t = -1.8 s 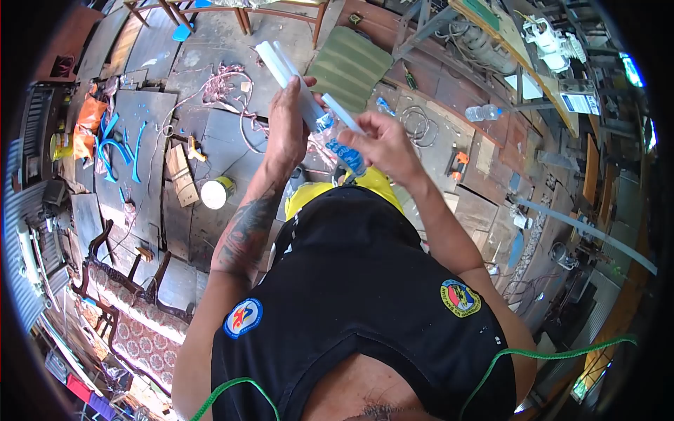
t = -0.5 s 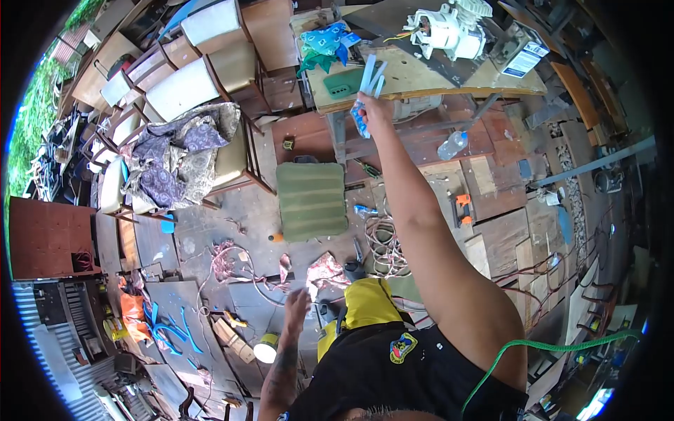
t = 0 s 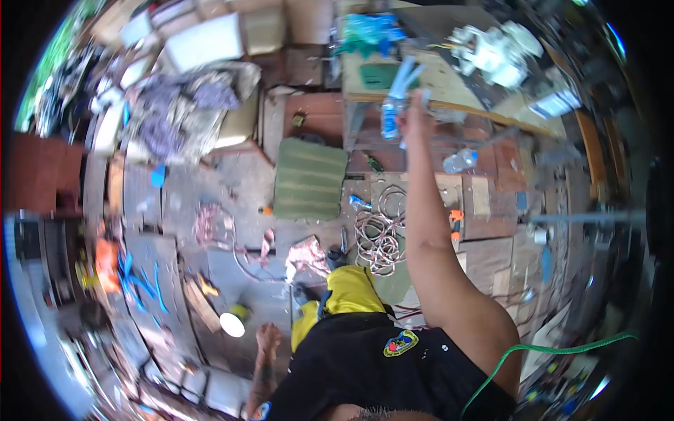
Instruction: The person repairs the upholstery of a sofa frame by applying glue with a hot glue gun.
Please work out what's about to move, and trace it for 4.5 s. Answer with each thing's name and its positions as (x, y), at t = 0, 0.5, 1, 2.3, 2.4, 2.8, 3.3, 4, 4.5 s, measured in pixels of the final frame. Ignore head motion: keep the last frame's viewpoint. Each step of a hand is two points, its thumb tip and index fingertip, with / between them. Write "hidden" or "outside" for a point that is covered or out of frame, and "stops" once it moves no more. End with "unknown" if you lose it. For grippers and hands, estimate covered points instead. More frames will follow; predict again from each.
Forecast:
yellow hot glue gun: (207, 285) (207, 285) (207, 285) (207, 285) (207, 285) (207, 285) (207, 285) (202, 286) (175, 328)
single white glue stick: (421, 105) (352, 253) (266, 389) (211, 401) (208, 399) (192, 369) (194, 367) (188, 349) (185, 344)
plastic pack of glue sticks: (396, 97) (391, 114) (391, 114) hidden hidden hidden hidden hidden hidden
left hand: (270, 322)/(273, 324) (294, 326)/(296, 323) (259, 398)/(268, 394) (215, 409)/(222, 408) (211, 406)/(218, 405) (196, 377)/(198, 375) (199, 377)/(199, 375) (193, 358)/(192, 357) (190, 352)/(189, 351)
right hand: (417, 89)/(410, 106) (341, 249)/(345, 252) (270, 387)/(271, 381) (181, 356)/(180, 349) (178, 343)/(180, 338) (215, 331)/(217, 326) (212, 291)/(213, 283) (209, 297)/(204, 285) (186, 337)/(177, 330)

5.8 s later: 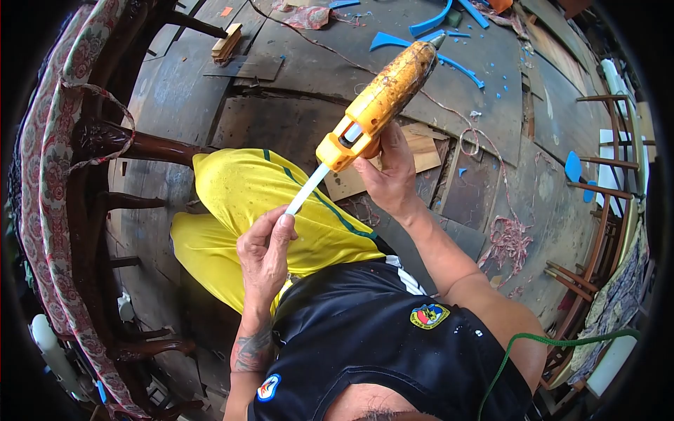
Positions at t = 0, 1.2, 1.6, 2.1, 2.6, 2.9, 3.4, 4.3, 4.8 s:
yellow hot glue gun: (377, 105) (332, 125) (330, 138) (338, 168) (337, 185) (340, 196) (344, 157) (330, 158) (446, 95)
single white glue stick: (306, 191) (318, 176) (284, 207) (281, 221) (280, 225) (282, 221) (285, 213) (291, 216) (391, 117)
left hand: (289, 218)/(291, 206) (304, 209)/(297, 191) (289, 209)/(281, 198) (276, 231)/(273, 221) (278, 228)/(271, 221) (275, 231)/(271, 220) (273, 227)/(267, 213) (280, 235)/(284, 227) (186, 267)/(201, 224)
right hand: (349, 156)/(369, 111) (323, 192)/(325, 133) (335, 183)/(333, 138) (326, 216)/(322, 158) (332, 222)/(325, 175) (324, 225)/(317, 188) (333, 199)/(336, 148) (325, 207)/(323, 158) (438, 114)/(438, 97)

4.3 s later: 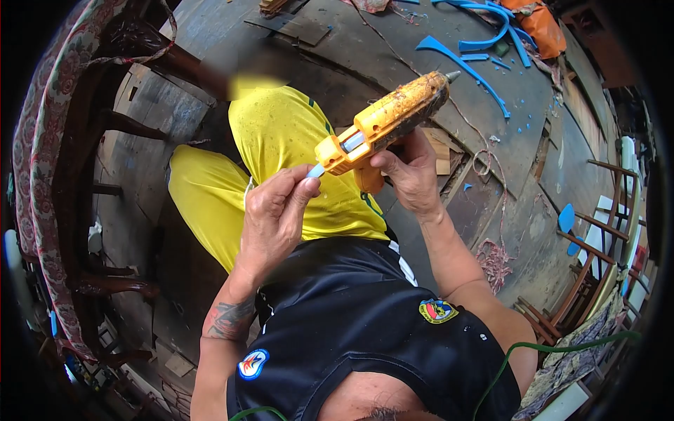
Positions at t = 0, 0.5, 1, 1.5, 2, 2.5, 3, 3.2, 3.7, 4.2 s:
yellow hot glue gun: (384, 124) (486, 110) (424, 89) (428, 98) stops
single white glue stick: (317, 172) (431, 112) (396, 117) (409, 122) (409, 122) (409, 122) (409, 122) (409, 122) hidden hidden
left hand: (315, 182)/(317, 177) (199, 188)/(227, 149) (124, 225)/(128, 212) (132, 223)/(137, 216) (142, 212)/(145, 203) (156, 208)/(149, 199) (106, 196)/(97, 189) (107, 192)/(100, 186) (273, 259)/(280, 263) (270, 246)/(276, 250)
right hand: (368, 167)/(378, 121) (476, 124)/(479, 109) (422, 102)/(428, 98) (366, 126)/(367, 123) (351, 122)/(352, 118) (342, 129)/(336, 126) (463, 186)/(461, 180) (373, 208)/(365, 194) (363, 177)/(361, 168) (373, 143)/(374, 136)

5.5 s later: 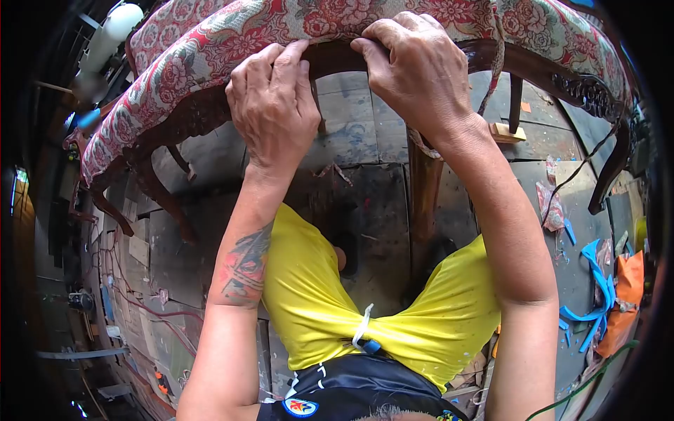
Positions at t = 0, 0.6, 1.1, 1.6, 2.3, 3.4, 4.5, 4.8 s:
yellow hot glue gun: (496, 342) (496, 342) (496, 342) (496, 342) (496, 342) (496, 342) (496, 342) (509, 326)
floral fabric piping strip: (423, 147) (422, 146) (424, 149) (429, 155) (457, 145) (468, 131) (337, 70) (359, 106)
left hand: (302, 65)/(302, 43) (307, 40)/(297, 42) (306, 71)/(318, 39) (315, 78)/(329, 38) (312, 78)/(326, 39) (335, 57)/(323, 48) (292, 33)/(265, 58) (334, 51)/(320, 47)
right hand: (365, 44)/(373, 34) (355, 47)/(385, 34) (374, 45)/(377, 34) (363, 61)/(370, 54) (376, 41)/(371, 63) (364, 126)/(353, 93) (475, 378)/(477, 378) (493, 335)/(514, 331)

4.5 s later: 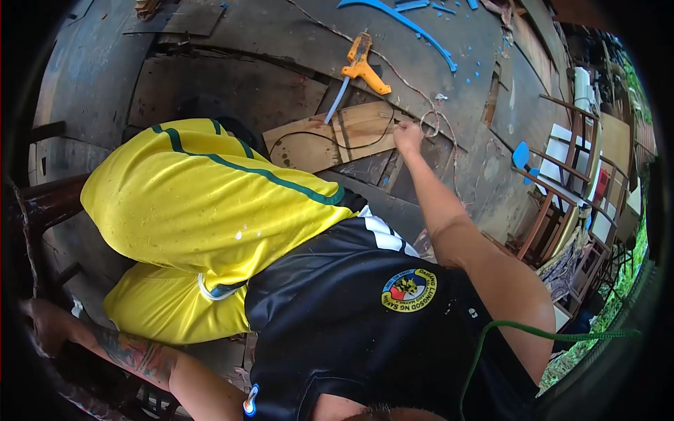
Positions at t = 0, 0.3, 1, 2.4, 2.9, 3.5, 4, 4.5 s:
yellow hot glue gun: (361, 65) (357, 61) (113, 5) hidden hidden hidden hidden hidden
single white glue stick: (337, 100) (333, 99) (59, 275) hidden hidden hidden hidden hidden
floral fabric piping strip: (25, 237) (36, 246) hidden hidden hidden hidden hidden hidden
right hand: (397, 127)/(400, 124) (357, 82)/(369, 58) (132, 25)/(143, 10) unknown

